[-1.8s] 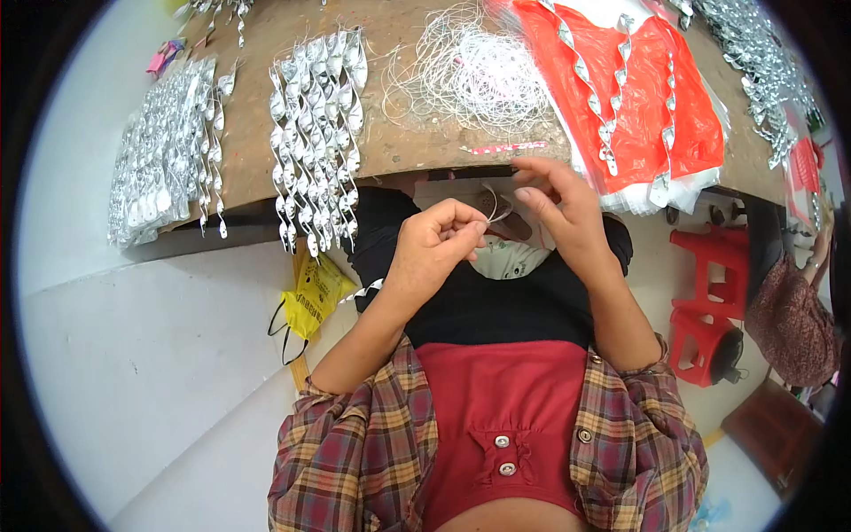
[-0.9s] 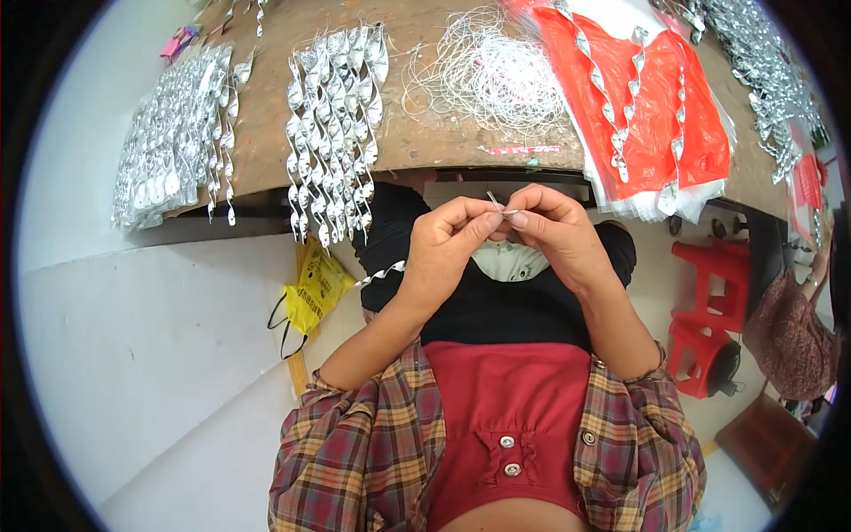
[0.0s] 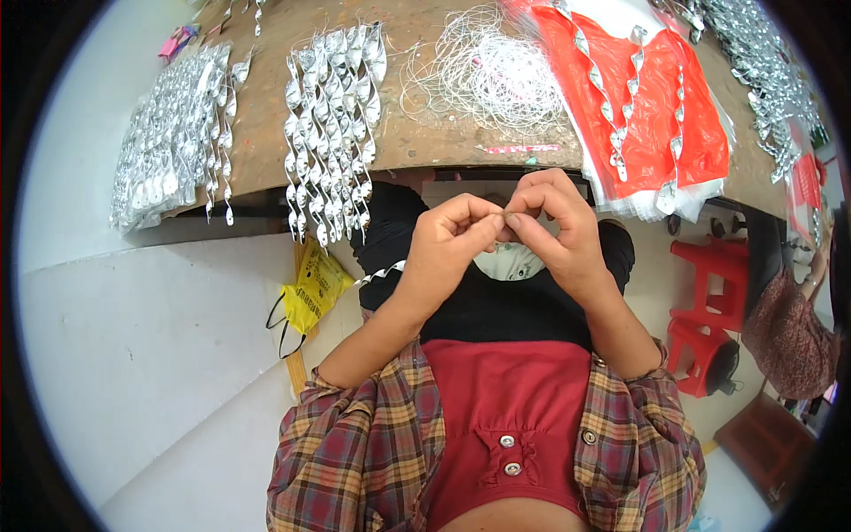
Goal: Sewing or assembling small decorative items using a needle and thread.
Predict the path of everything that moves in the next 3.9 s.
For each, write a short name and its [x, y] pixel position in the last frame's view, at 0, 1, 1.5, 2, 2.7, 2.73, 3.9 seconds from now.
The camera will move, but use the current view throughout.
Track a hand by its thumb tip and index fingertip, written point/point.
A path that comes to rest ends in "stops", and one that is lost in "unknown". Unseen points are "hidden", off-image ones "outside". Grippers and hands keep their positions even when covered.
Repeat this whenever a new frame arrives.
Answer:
silver twisted spiral rod: [398, 266] [397, 269] [382, 276] [388, 273] [414, 154] [382, 132] hidden
left hand: [495, 223]/[497, 219] [498, 222]/[501, 222] [490, 221]/[494, 216] [499, 229]/[504, 221] [409, 191]/[407, 156] [385, 164]/[381, 130] outside
right hand: [516, 223]/[516, 214] [525, 217]/[524, 210] [505, 231]/[493, 205] [528, 204]/[531, 201] [598, 175]/[595, 148] [592, 181]/[590, 152] [565, 220]/[557, 210]

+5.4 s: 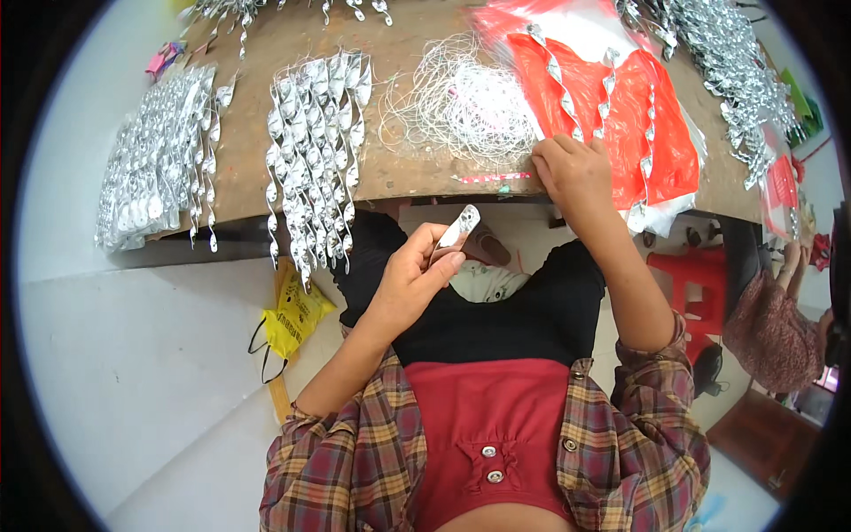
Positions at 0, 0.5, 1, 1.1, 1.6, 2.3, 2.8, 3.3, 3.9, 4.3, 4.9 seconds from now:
silver twisted spiral rod: [452, 237] [448, 228] [454, 235] [455, 235] [458, 237] [471, 235] [473, 241] [499, 241] [417, 271] [362, 291] [415, 282]
thin white string: hidden [510, 204] [491, 210] [494, 210] [505, 207] [521, 214] [519, 218] [512, 207] [511, 224] [510, 235] [474, 250]
left hand: [458, 256]/[462, 241] [478, 234]/[480, 222] [482, 240]/[481, 242] [481, 241]/[479, 244] [479, 250]/[478, 251] [477, 254]/[481, 209] [479, 258]/[487, 213] [487, 239]/[496, 220] [513, 226]/[512, 225] [467, 270]/[492, 234] [420, 298]/[433, 255]
right hand: [540, 157]/[543, 156] [520, 237]/[521, 239] [501, 254]/[501, 254] [500, 257]/[499, 256] [492, 254]/[488, 245] [536, 223]/[537, 222] [530, 228]/[532, 224] [520, 235]/[515, 230] [519, 233]/[510, 221] [536, 219]/[525, 222] [516, 222]/[509, 225]

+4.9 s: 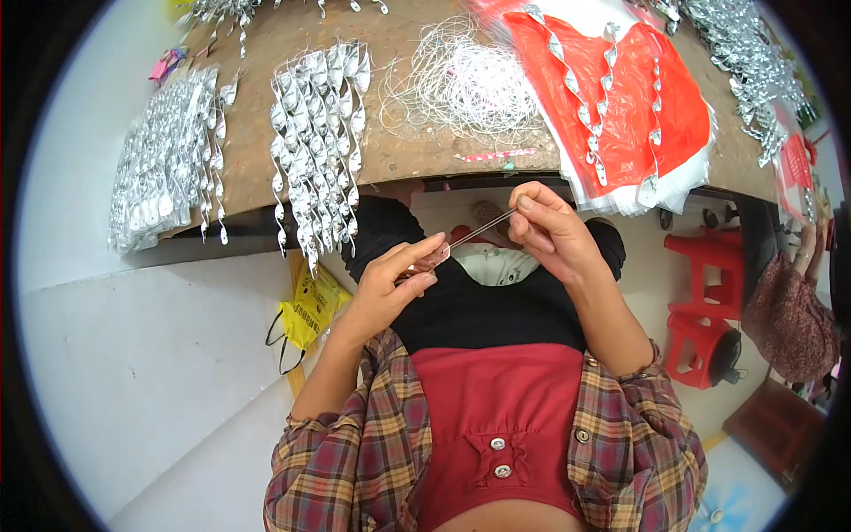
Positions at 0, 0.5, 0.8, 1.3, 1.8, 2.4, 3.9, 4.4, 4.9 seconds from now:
silver twisted spiral rod: [423, 263] [376, 287] [379, 281] [375, 282] [385, 278] [385, 275] [379, 283] [380, 282] [464, 276]
thin white string: [481, 229] [493, 232] [500, 229] [483, 220] [482, 218] [489, 223] [499, 223] [487, 221] [543, 217]
left hand: [429, 280]/[441, 236] [489, 255]/[494, 237] [479, 244]/[484, 241] [473, 233]/[473, 235] [478, 233]/[484, 229] [478, 230]/[481, 228] [483, 237]/[484, 233] [481, 232]/[486, 228] [471, 284]/[487, 258]
right hand: [524, 199]/[517, 203] [504, 221]/[498, 225] [518, 211]/[511, 205] [511, 223]/[504, 207] [500, 222]/[497, 219] [502, 224]/[499, 219] [520, 214]/[517, 206] [499, 224]/[498, 216] [577, 175]/[573, 173]

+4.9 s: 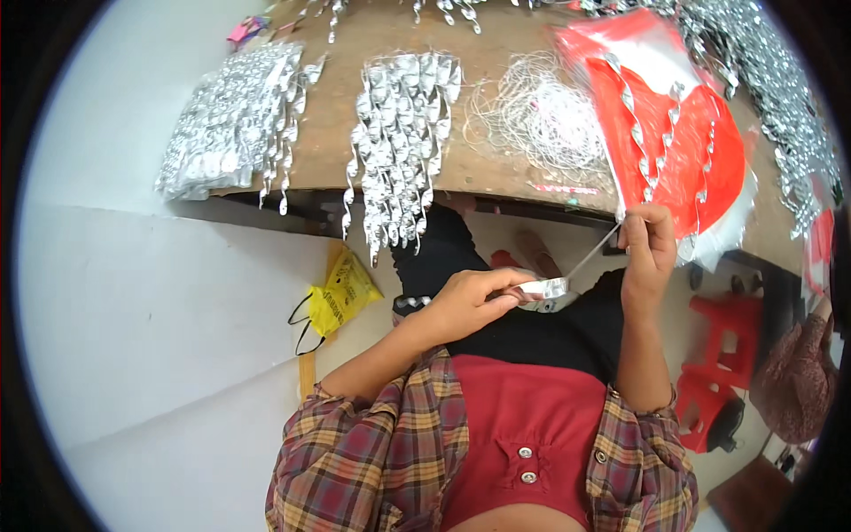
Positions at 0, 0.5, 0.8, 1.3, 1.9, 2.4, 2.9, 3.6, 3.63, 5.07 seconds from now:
silver twisted spiral rod: [512, 293] [383, 154] [390, 143] hidden hidden hidden hidden hidden hidden hidden
silver twisted spiral rod: hidden hidden hidden hidden [556, 260] [516, 250] [500, 253] [506, 242] [508, 242] [540, 250]
thin white string: [593, 251] [394, 47] hidden hidden hidden hidden hidden hidden hidden hidden
left hand: [517, 301]/[535, 280] [398, 90]/[390, 70] [413, 73]/[402, 49] [478, 37]/[475, 35] [437, 311]/[440, 306] [525, 262]/[537, 243] [513, 261]/[521, 240] [520, 246]/[529, 227] [521, 246]/[530, 227] [542, 242]/[552, 228]
right hand: [630, 218]/[627, 216] [614, 235]/[618, 222] [614, 236]/[615, 225] [608, 261]/[608, 252] [652, 211]/[627, 183] [587, 217]/[578, 206] [588, 188]/[585, 175] [584, 251]/[581, 246] [580, 251]/[578, 246] [566, 241]/[559, 230]

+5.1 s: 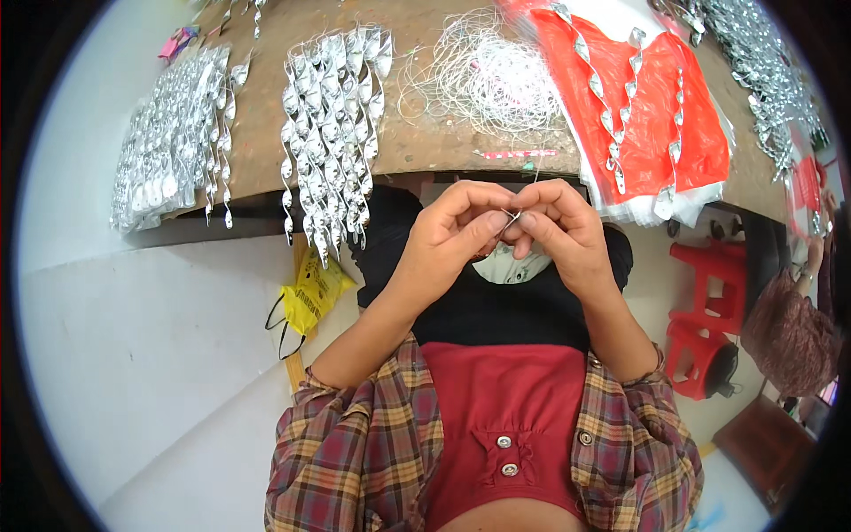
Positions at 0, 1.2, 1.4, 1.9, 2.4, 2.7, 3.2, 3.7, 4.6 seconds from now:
silver twisted spiral rod: [497, 229] [427, 252] [406, 259] [384, 277] [379, 272] [379, 273] [392, 272] [392, 271] [378, 283]
thin white string: [531, 184] [504, 223] [489, 226] [503, 232] [506, 224] [495, 221] [494, 218] [498, 224] [501, 232]
left hand: [498, 220]/[508, 202] [438, 261]/[439, 248] [424, 265]/[423, 255] [496, 241]/[501, 224] [485, 242]/[490, 242] [481, 230]/[486, 232] [487, 227]/[496, 222] [487, 226]/[491, 224] [484, 231]/[489, 232]
right hand: [526, 215]/[517, 203] [551, 198]/[544, 201] [539, 202]/[532, 205] [517, 223]/[512, 227] [534, 203]/[527, 187] [519, 226]/[513, 208] [509, 221]/[505, 218] [509, 225]/[506, 221] [512, 229]/[507, 220]

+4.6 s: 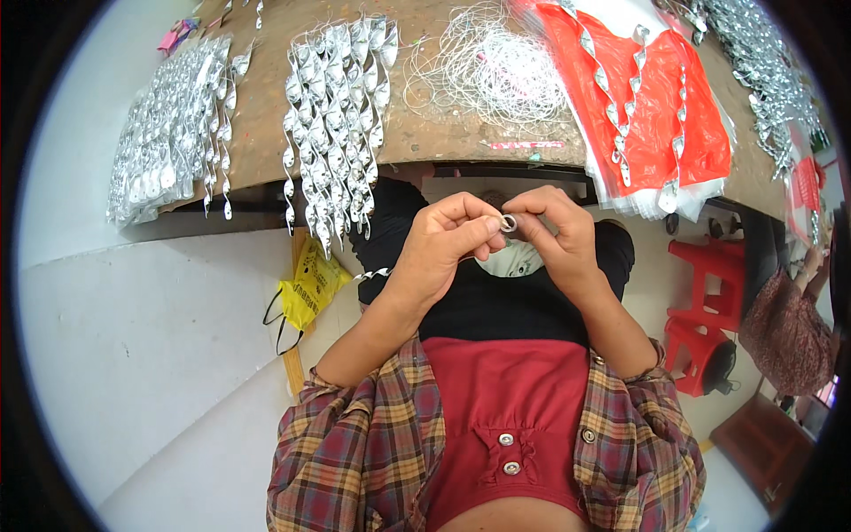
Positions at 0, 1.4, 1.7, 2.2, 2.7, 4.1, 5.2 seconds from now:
silver twisted spiral rod: [383, 273] [397, 271] [467, 265] [320, 140] hidden hidden hidden
thin white string: [508, 222] [531, 219] [553, 207] [322, 15] hidden hidden hidden
pair of silver twisted spiral rods: [221, 133] [221, 133] [221, 133] [221, 133] hidden [231, 122] [269, 131]
left hand: [491, 220]/[496, 222] [511, 242]/[523, 230] [485, 270]/[497, 242] [326, 69]/[321, 54] [353, 140]/[344, 110] [244, 183]/[236, 175] [274, 195]/[265, 175]
right hand: [519, 220]/[514, 210] [536, 192]/[538, 192] [584, 167]/[578, 164] [559, 200]/[549, 186] outside [528, 403]/[465, 327] [517, 334]/[491, 304]

